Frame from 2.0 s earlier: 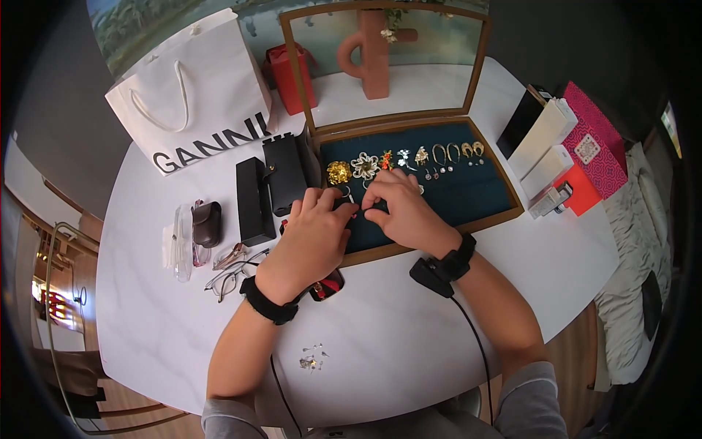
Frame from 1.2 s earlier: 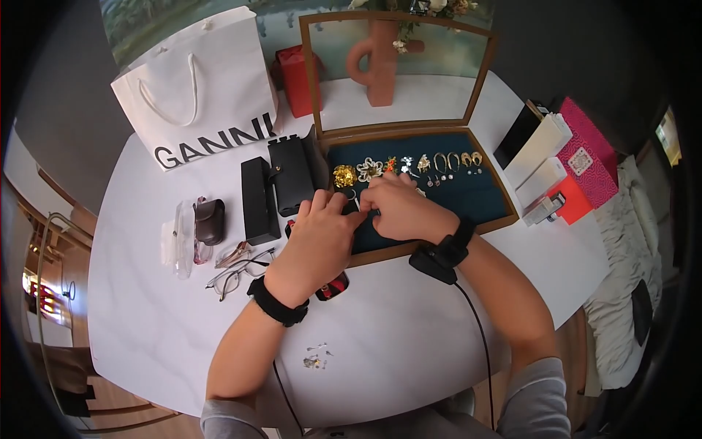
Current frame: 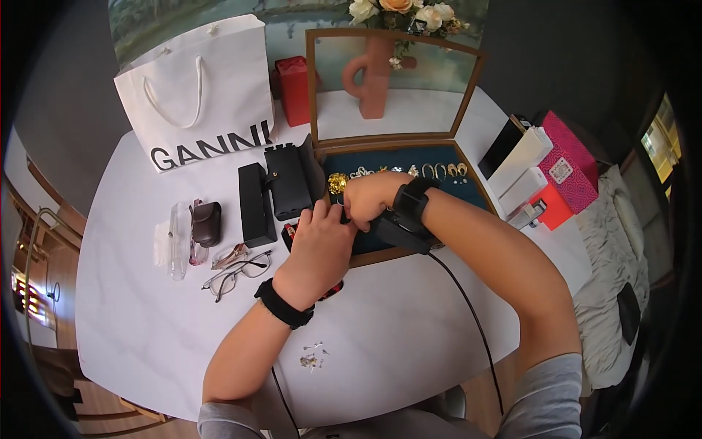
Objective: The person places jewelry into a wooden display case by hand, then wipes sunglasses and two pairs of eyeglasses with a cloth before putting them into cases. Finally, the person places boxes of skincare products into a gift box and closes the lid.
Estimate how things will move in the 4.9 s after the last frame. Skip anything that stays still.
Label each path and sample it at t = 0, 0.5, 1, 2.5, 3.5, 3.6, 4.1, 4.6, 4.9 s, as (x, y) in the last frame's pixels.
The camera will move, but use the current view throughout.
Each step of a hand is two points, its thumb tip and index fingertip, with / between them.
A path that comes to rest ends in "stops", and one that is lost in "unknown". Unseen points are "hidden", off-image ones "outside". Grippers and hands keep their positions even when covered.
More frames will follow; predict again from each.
right hand: (369, 226)/(363, 221) (369, 217)/(363, 216) (361, 210)/(361, 205) (369, 216)/(374, 210) (380, 220)/(362, 224) (379, 220)/(362, 225) (378, 198)/(369, 198) (390, 262)/(385, 260) (370, 227)/(364, 217)

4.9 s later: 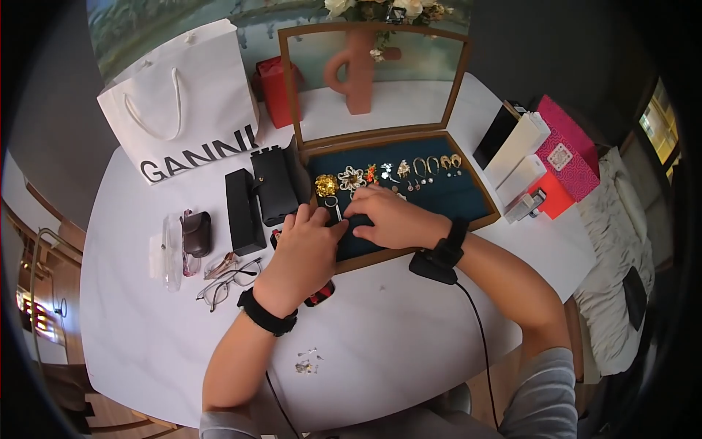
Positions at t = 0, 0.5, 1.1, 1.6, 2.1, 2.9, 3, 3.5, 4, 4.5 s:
left hand: (329, 247)/(344, 224) (328, 248)/(344, 224) (336, 243)/(326, 219) (339, 240)/(330, 222) (337, 240)/(333, 218) (337, 239)/(331, 217) (337, 239)/(330, 217) (336, 239)/(330, 219) (336, 240)/(332, 215) (339, 235)/(334, 222)
right hand: (359, 229)/(352, 218) (362, 230)/(349, 228) (365, 227)/(356, 224) (362, 226)/(348, 221) (354, 229)/(342, 224) (351, 229)/(343, 222) (350, 227)/(342, 221) (353, 223)/(341, 225) (345, 232)/(338, 226) (348, 226)/(344, 224)

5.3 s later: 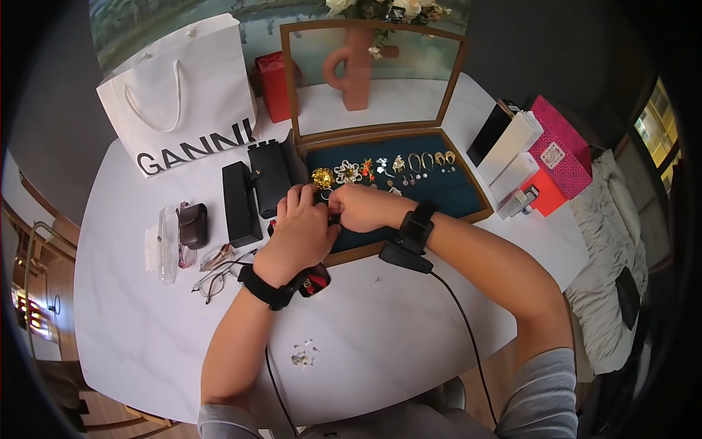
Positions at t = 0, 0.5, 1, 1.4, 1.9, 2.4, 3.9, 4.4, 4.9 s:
pink heart stud earring: hidden hidden hidden hidden hidden (334, 202) (330, 221) stops
left hand: (333, 229)/(329, 213) (332, 226)/(330, 214) (331, 225)/(326, 215) (328, 225)/(323, 216) (329, 222)/(323, 212) (340, 210)/(345, 197) (320, 220)/(318, 208) (326, 220)/(327, 211) (325, 221)/(325, 214)
right hand: (347, 219)/(338, 218) (347, 220)/(338, 216) (345, 223)/(332, 217) (340, 227)/(333, 222) (339, 216)/(333, 210) (354, 196)/(347, 192) (361, 225)/(361, 222) (342, 213)/(342, 215) (349, 214)/(346, 215)

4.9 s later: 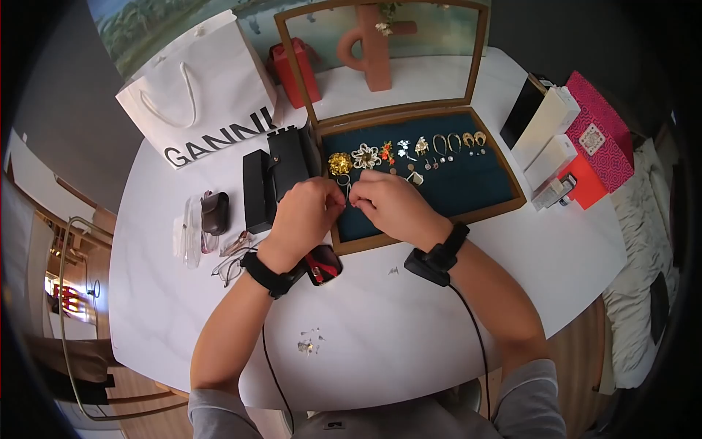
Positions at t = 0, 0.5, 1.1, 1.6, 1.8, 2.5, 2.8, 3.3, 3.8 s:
left hand: (338, 208)/(338, 202) (339, 207)/(338, 201) (285, 347)/(284, 341) (301, 349)/(299, 343) (300, 341)/(299, 335) (240, 321)/(243, 324) (239, 320)/(246, 315) (239, 282)/(246, 281) (267, 167)/(280, 152)
right hand: (362, 201)/(360, 202) (359, 202)/(358, 202) (325, 337)/(316, 340) (314, 328)/(312, 327) (314, 317)/(316, 317) (303, 348)/(305, 347) (301, 345)/(305, 346) (302, 340)/(305, 339) (352, 209)/(353, 209)

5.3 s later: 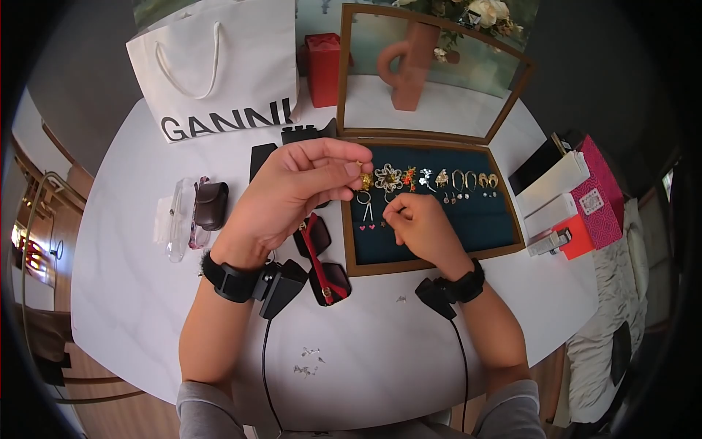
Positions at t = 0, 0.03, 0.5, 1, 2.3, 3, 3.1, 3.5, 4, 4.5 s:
gold star stud earring: (361, 166) (361, 166) (364, 170) (377, 195) (390, 225) stops
left hand: (351, 164)/(367, 152) (351, 164)/(367, 152) (356, 170)/(371, 159) (369, 198)/(381, 179) (356, 256)/(381, 227) (358, 257)/(385, 228) (357, 257)/(384, 229) (358, 247)/(383, 222) stops
right hand: (388, 217)/(390, 220) (390, 215)/(391, 217) (389, 229)/(391, 226) (403, 198)/(400, 195) (399, 226)/(394, 221) (399, 222)/(401, 221) (398, 222)/(401, 222) (406, 219)/(409, 217) (399, 225)/(401, 222) (399, 227)/(405, 226)

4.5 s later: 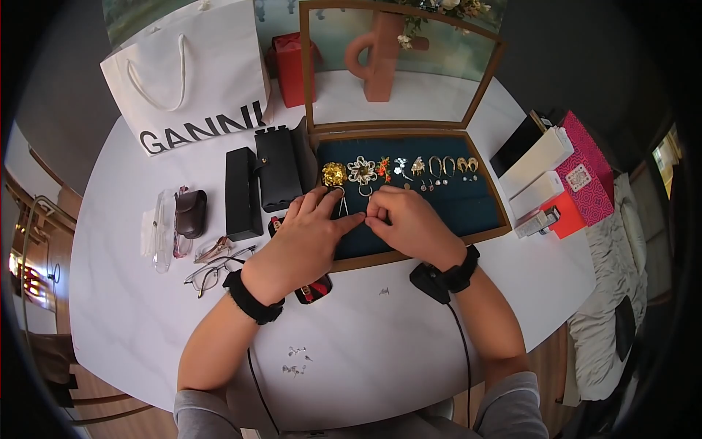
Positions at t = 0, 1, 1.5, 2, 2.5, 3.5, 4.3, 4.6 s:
small white stud earring: hidden hidden (293, 349) (283, 353) (310, 311) (368, 216) hidden hidden
left hand: (331, 241)/(359, 215) (331, 237)/(357, 210) (340, 195)/(323, 198) (330, 198)/(305, 215) (349, 200)/(312, 214) (348, 201)/(313, 210) (348, 196)/(310, 214) (332, 199)/(308, 216)
right hand: (374, 219)/(380, 218) (375, 215)/(378, 214) (333, 298)/(330, 295) (310, 360)/(310, 356) (314, 360)/(316, 354) (382, 214)/(380, 212) (356, 246)/(354, 243) (305, 349)/(296, 345)

